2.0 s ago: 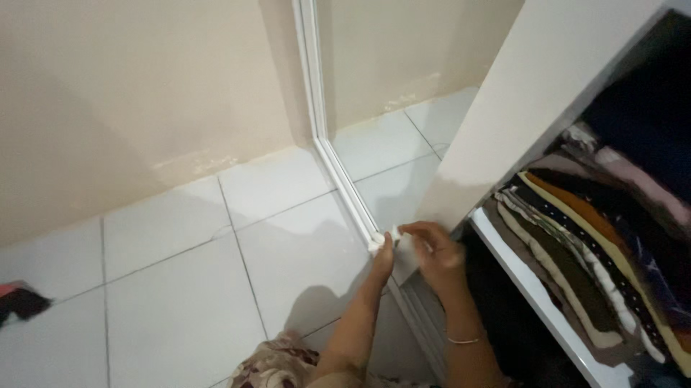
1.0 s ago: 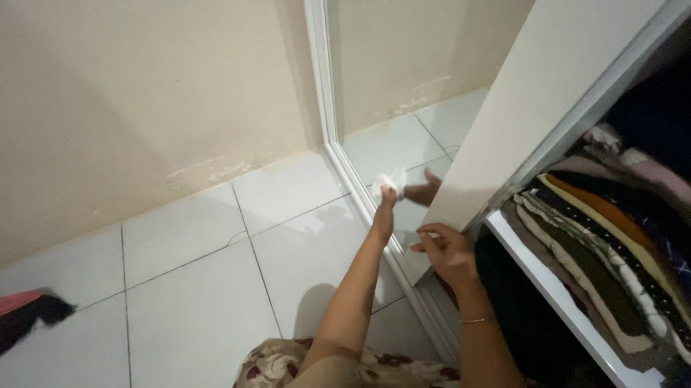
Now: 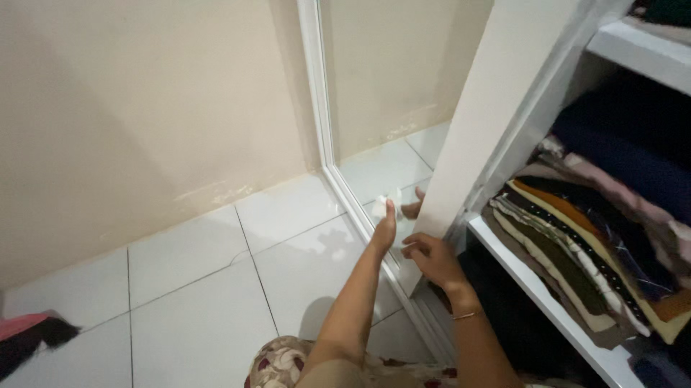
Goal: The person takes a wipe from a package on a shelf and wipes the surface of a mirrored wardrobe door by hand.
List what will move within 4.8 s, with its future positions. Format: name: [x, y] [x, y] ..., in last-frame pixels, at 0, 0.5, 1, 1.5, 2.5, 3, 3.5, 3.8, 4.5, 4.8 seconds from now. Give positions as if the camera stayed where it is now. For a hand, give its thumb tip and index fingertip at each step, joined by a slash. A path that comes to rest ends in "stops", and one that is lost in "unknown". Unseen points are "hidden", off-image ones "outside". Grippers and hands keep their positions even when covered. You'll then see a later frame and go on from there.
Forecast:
crumpled white wipe: [381, 206] [374, 84] [393, 142] [376, 154] [381, 195] [366, 85] [372, 146] [350, 110] [356, 96] [362, 178]
left hand: [389, 204]/[394, 212] [397, 106]/[395, 94] [405, 166]/[400, 155] [393, 158]/[388, 156] [392, 191]/[392, 198] [387, 99]/[377, 93] [393, 164]/[384, 154] [368, 117]/[365, 113] [387, 114]/[379, 107] [379, 175]/[372, 178]
right hand: [410, 250]/[403, 243] [428, 235]/[421, 228] [448, 218]/[435, 207] [456, 210]/[440, 203] [446, 213]/[430, 205] [446, 221]/[430, 212] [413, 222]/[401, 200] [413, 223]/[405, 202] [436, 212]/[426, 203] [436, 216]/[428, 204]

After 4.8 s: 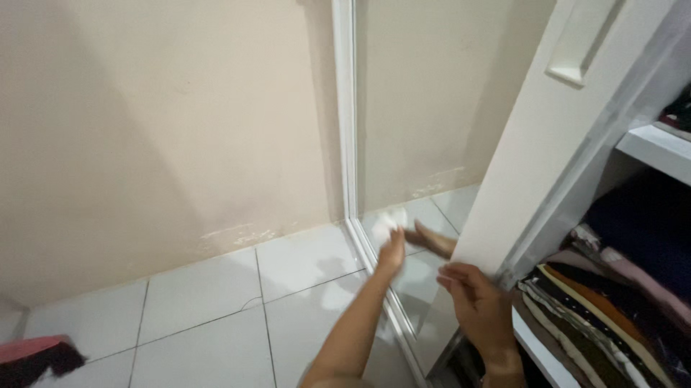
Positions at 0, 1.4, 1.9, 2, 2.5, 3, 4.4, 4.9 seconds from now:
crumpled white wipe: [383, 226] [344, 152] [367, 180] [372, 148] [374, 162] [412, 174] [381, 157] [395, 232]
left hand: [400, 226]/[393, 227] [355, 149]/[349, 150] [373, 182]/[373, 185] [381, 160]/[382, 153] [393, 166]/[384, 161] [430, 219]/[424, 189] [407, 170]/[394, 154] [404, 234]/[405, 236]
right hand: [453, 280]/[447, 267] [411, 261]/[401, 249] [408, 254]/[399, 247] [408, 256]/[400, 249] [433, 277]/[420, 266] [442, 251]/[443, 219] [432, 271]/[418, 260] [433, 265]/[420, 256]

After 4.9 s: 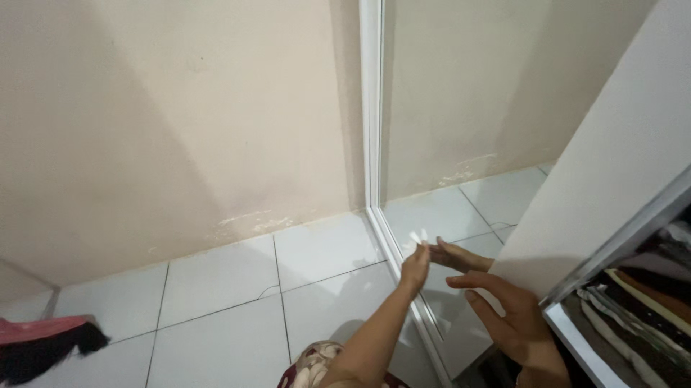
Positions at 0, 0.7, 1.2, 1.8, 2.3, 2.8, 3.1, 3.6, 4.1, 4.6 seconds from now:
crumpled white wipe: [416, 239] [383, 220] [374, 191] [405, 160] [413, 91] outside [399, 94] [414, 31] [454, 110] outside
left hand: [426, 242]/[426, 243] [391, 221]/[389, 223] [380, 187]/[385, 189] [420, 178]/[420, 170] [435, 106]/[426, 94] [435, 10]/outside [413, 90]/[407, 91] [439, 38]/[424, 31] [473, 163]/[470, 130] outside
right hand: [467, 292]/[451, 280] [437, 301]/[428, 293] [436, 302]/[430, 297] [443, 275]/[434, 268] [464, 275]/[452, 262] [469, 206]/[495, 146] [471, 205]/[494, 148] [471, 212]/[480, 161] [480, 225]/[481, 185] [466, 177]/[493, 118]

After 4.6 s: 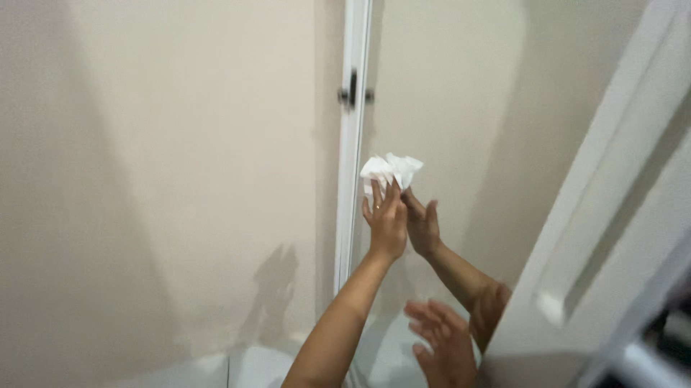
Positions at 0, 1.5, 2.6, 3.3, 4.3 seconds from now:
crumpled white wipe: [378, 172] [419, 174] [394, 131] [404, 199] [394, 75]
left hand: [400, 204]/[393, 178] [446, 208]/[436, 189] [406, 141]/[402, 140] [417, 191]/[403, 206] [414, 76]/[404, 80]
right hand: [416, 349]/[432, 309] [481, 220]/[477, 180] [455, 159]/[460, 115] [461, 158]/[480, 126] [498, 92]/[505, 42]

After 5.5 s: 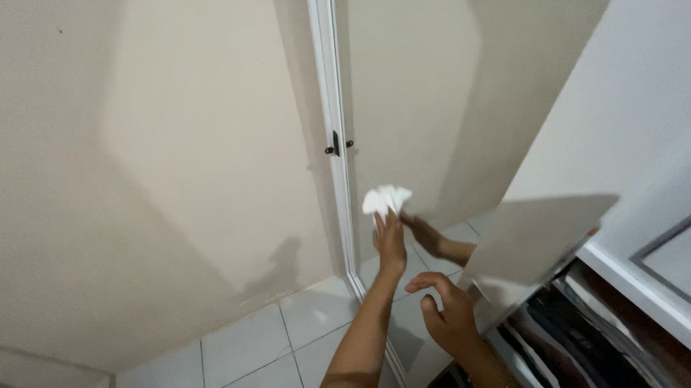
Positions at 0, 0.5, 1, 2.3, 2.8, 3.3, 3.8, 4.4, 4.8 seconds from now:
crumpled white wipe: [379, 202] [414, 169] [409, 243] [412, 118] [420, 234] [378, 221] [375, 174] [342, 177] [401, 97]
left hand: [397, 224]/[391, 207] [428, 208]/[425, 180] [421, 267]/[419, 248] [432, 152]/[427, 125] [437, 263]/[432, 238] [393, 225]/[384, 216] [394, 189]/[385, 174] [350, 170]/[351, 176] [418, 146]/[414, 109]
right hand: [429, 299]/[417, 283] [462, 318]/[443, 299] [462, 323]/[448, 313] [485, 301]/[475, 289] [478, 292]/[469, 284] [447, 301]/[437, 295] [423, 265]/[416, 259] [416, 279]/[404, 276] [419, 269]/[409, 261]

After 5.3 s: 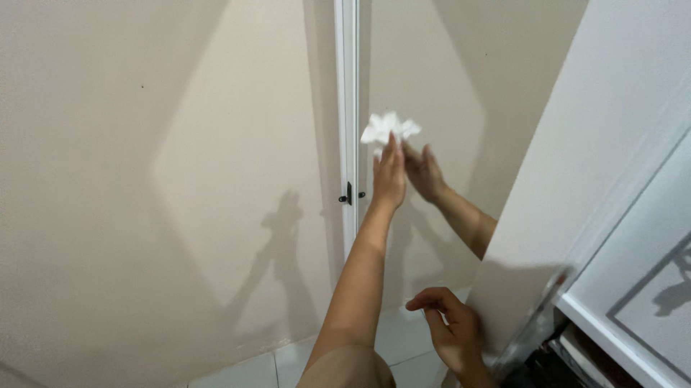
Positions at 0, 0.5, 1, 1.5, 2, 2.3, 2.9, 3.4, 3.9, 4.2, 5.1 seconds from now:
crumpled white wipe: [381, 129] [457, 75] [404, 60] outside [375, 102] [403, 213] [415, 246] [429, 302] [407, 325] [405, 344] [558, 375]
left hand: [396, 149]/[392, 132] [463, 126]/[468, 90] [424, 86]/[421, 66] outside [392, 107]/[382, 100] [419, 230]/[415, 215] [435, 277]/[429, 254] [438, 331]/[443, 308] [395, 329]/[396, 328] [379, 343]/[387, 334] [383, 368]/[396, 362]
right hand: [429, 309]/[418, 301] [457, 250]/[460, 220] [479, 186]/[497, 139] [527, 197]/[554, 161] [507, 244]/[524, 217] [451, 306]/[453, 281] outside/[431, 361] outside outside [427, 383]/[442, 344] [548, 385]/[553, 371]

